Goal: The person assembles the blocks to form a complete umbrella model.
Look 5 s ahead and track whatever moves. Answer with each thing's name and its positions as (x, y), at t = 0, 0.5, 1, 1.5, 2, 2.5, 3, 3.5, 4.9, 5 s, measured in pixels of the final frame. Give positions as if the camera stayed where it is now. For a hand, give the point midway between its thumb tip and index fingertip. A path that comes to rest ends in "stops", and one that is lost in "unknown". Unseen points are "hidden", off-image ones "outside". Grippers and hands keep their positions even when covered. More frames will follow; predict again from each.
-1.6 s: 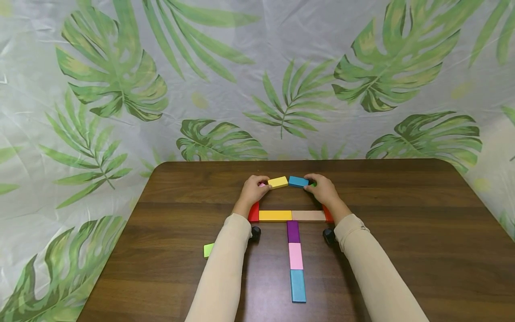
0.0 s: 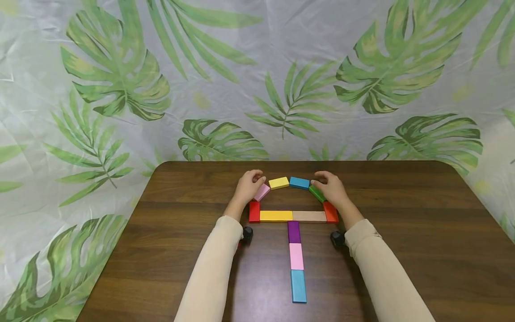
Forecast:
left hand: (268, 175) (262, 167) (250, 175) (240, 199) (237, 226) (236, 240) (235, 247) (235, 248) (239, 241) (240, 242)
right hand: (316, 177) (319, 169) (339, 176) (360, 198) (373, 222) (380, 240) (383, 250) (379, 258) (373, 262) (371, 262)

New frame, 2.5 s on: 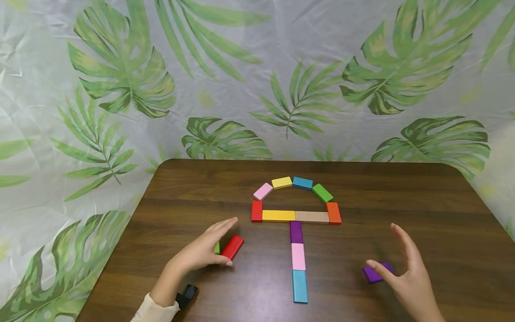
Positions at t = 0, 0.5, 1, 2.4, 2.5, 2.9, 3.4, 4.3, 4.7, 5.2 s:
red rectangular block: (233, 248) (233, 248) (233, 250) (235, 242) (235, 243) (238, 247) (245, 260) (261, 285) (266, 290) (265, 292)
purple rectangular block: (378, 273) (378, 273) (378, 273) (377, 270) (376, 269) (366, 268) (343, 277) (311, 308) (308, 313) (303, 316)
left hand: (239, 239) (238, 245) (237, 247) (242, 240) (242, 241) (245, 246) (251, 258) (268, 282) (272, 288) (271, 289)
right hand: (384, 242) (386, 252) (383, 260) (377, 265) (374, 264) (365, 264) (342, 273) (312, 302) (305, 311) (298, 313)

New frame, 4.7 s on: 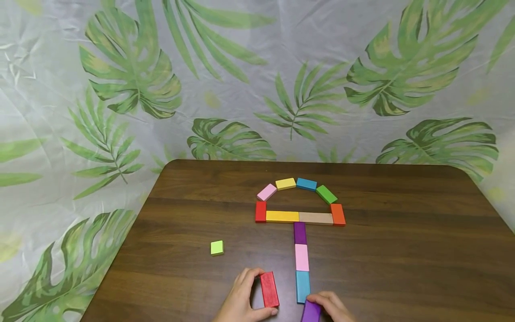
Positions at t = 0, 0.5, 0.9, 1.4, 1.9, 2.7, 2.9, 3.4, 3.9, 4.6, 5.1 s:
red rectangular block: (270, 290) (269, 292) (268, 293) (268, 295) (271, 302) (274, 307) stops
purple rectangular block: (311, 312) (306, 315) (305, 316) (305, 317) (303, 315) stops
left hand: (275, 288) (274, 289) (274, 292) (270, 286) (271, 292) (272, 299) (274, 299) (276, 300) (277, 299) (272, 281) (252, 260)
right hand: (309, 311) (301, 314) (298, 316) (300, 316) (301, 315) (299, 315) (300, 315) (300, 313) (300, 312) (301, 308) (300, 308)

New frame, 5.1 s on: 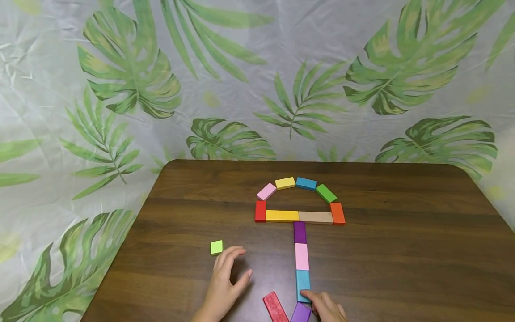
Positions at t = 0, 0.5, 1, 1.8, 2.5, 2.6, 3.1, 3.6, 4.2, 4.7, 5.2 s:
small lime green square block: (216, 247) (216, 247) (217, 247) (224, 247) (246, 251) (248, 252) (260, 264) (262, 272) (263, 273) (268, 278) (270, 280)
left hand: (252, 259) (231, 243) (225, 246) (232, 246) (254, 251) (257, 252) (268, 264) (270, 272) (268, 268) (273, 274) (274, 275)

